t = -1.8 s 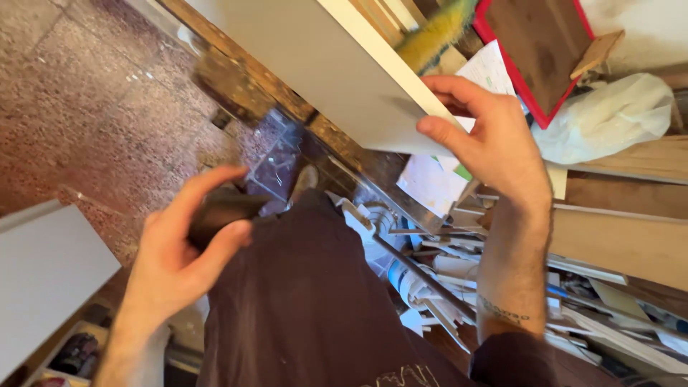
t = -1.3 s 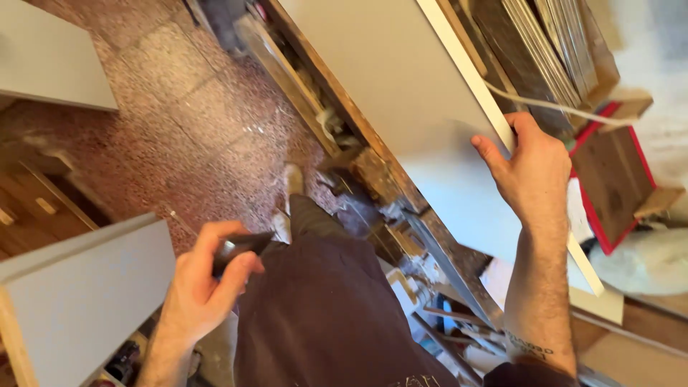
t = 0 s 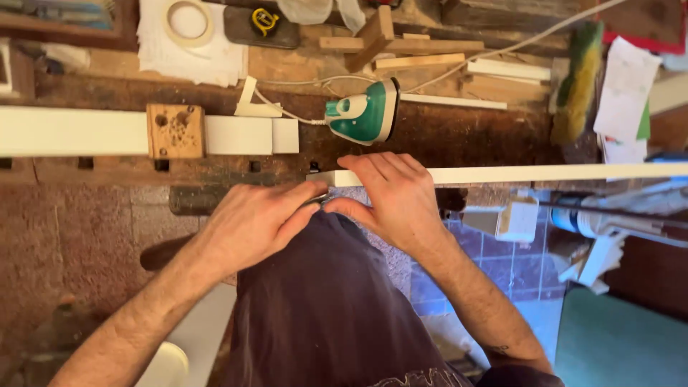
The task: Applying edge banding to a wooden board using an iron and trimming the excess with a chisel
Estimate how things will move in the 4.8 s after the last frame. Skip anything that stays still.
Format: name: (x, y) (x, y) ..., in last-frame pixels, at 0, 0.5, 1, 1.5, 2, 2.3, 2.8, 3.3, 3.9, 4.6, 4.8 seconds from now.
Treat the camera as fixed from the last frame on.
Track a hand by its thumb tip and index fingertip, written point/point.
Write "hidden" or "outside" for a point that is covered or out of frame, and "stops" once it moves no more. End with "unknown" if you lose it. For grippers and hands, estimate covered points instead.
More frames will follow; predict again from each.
long white board: (505, 174) (502, 162) (509, 170) (522, 176) (531, 180) (508, 178) (491, 217) (544, 208) (574, 202) (570, 195) (567, 196)
wide chisel with dark wooden handle: (199, 243) (187, 223) (192, 220) (187, 227) (170, 240) (182, 244) (179, 182) (301, 134) (232, 186) (237, 252) (243, 255)
left hand: (317, 208)/(323, 193) (311, 196)/(324, 177) (318, 196)/(324, 183) (323, 196)/(309, 203) (293, 221)/(287, 220) (283, 245)/(278, 203) (292, 253)/(316, 213) (366, 227)/(349, 229) (347, 209)/(362, 172) (358, 230)/(382, 197) (360, 229)/(384, 203)
right hand: (324, 211)/(340, 162) (323, 186)/(338, 162) (334, 188)/(344, 167) (334, 192)/(348, 168) (339, 207)/(348, 168) (346, 211)/(336, 173) (324, 240)/(310, 198) (366, 194)/(372, 189) (379, 212)/(359, 189) (406, 175)/(392, 169) (408, 174)/(395, 171)

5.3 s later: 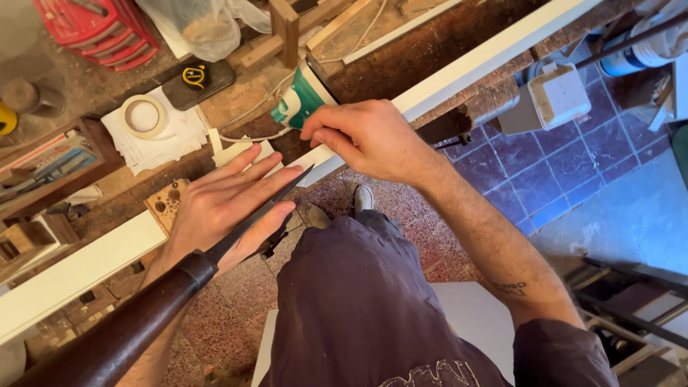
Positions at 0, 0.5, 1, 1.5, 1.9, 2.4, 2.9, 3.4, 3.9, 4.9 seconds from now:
long white board: (468, 71) (464, 74) (462, 66) (472, 57) (493, 45) (516, 31) (522, 25) (545, 19) (574, 5) (534, 40)
wide chisel with dark wooden handle: (188, 275) (190, 274) (193, 270) (232, 257) (258, 253) (296, 229) (302, 232) (346, 208) (402, 174) (447, 143)
thin white edge banding offcut: hidden hidden hidden hidden hidden (368, 152) (374, 154) (413, 138) (475, 118) (493, 99)
left hand: (290, 199)/(296, 169) (291, 198)/(301, 168) (289, 194)/(296, 166) (318, 181)/(323, 158) (334, 176)/(338, 150) (361, 158)/(367, 130) (361, 167)/(368, 136) (398, 142)/(405, 115) (447, 114)/(453, 87) (467, 109)/(473, 80)
right hand: (313, 133)/(303, 137) (317, 124)/(307, 130) (316, 122)/(306, 128) (325, 123)/(319, 131) (378, 83)/(378, 90) (405, 75)/(407, 80) (411, 79)/(412, 81) (414, 78)/(420, 81) (430, 68)/(434, 78) (518, 2)/(524, 11)

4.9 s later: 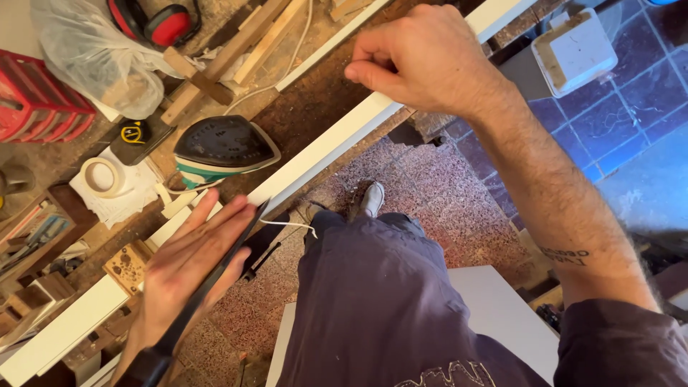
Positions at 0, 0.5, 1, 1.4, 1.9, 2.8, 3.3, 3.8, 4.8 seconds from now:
long white board: (376, 111) (363, 108) (378, 93) (431, 32) (425, 76) (421, 104) (428, 77) outside outside
wide chisel with dark wooden handle: (172, 336) (195, 316) (285, 253) (333, 191) (348, 137) (414, 97) (540, 30) outside outside
thin white edge banding offcut: (290, 224) (317, 197) (369, 158) (452, 66) (452, 28) outside outside outside outside
left hand: (251, 247)/(252, 215) (282, 217)/(273, 187) (350, 156)/(347, 121) (393, 105)/(393, 66) (393, 94)/(389, 48) (447, 69)/(446, 20) outside outside outside
right hand: (347, 68)/(364, 73) (341, 69)/(359, 72) (344, 60)/(362, 65) outside unknown

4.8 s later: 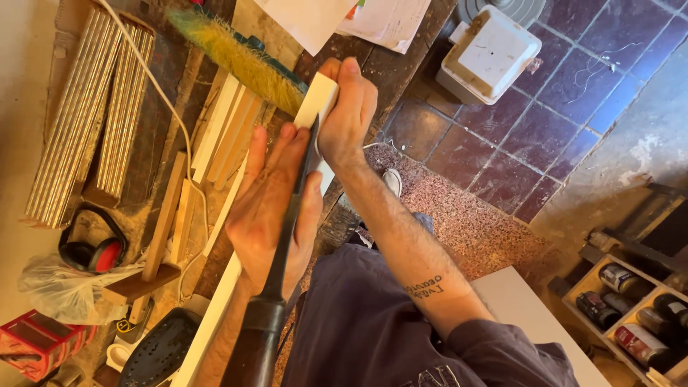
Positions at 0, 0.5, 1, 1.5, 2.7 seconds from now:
long white board: (242, 258) (254, 240) (294, 222) (244, 222) (198, 347)
wide chisel with dark wooden handle: (269, 301) (285, 258) (201, 268) (116, 340) outside
thin white edge banding offcut: (374, 144) (389, 123) (356, 129) (476, 161) hidden
left hand: (317, 179)/(305, 141) (337, 134)/(320, 101) (303, 171)/(296, 136) (222, 257)/(231, 224) outside
right hand: (350, 61)/(318, 98) (357, 60)/(318, 98) (354, 58)/(315, 100) (483, 97)/(447, 106) (191, 343)/(189, 311)

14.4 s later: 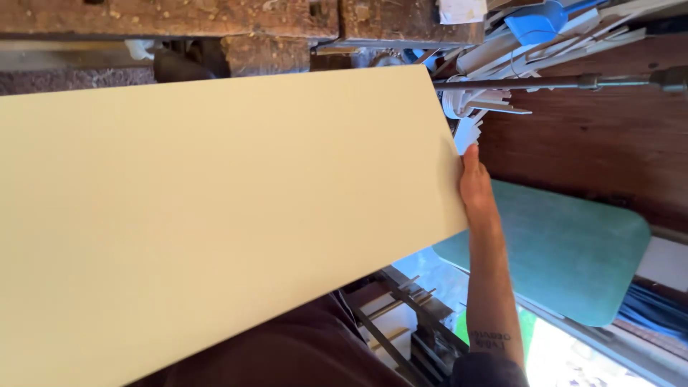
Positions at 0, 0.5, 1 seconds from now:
long white board: (220, 199) (249, 192) (163, 180)
right hand: (477, 145)/(456, 162) (461, 181)/(420, 177) (433, 151)/(429, 166)

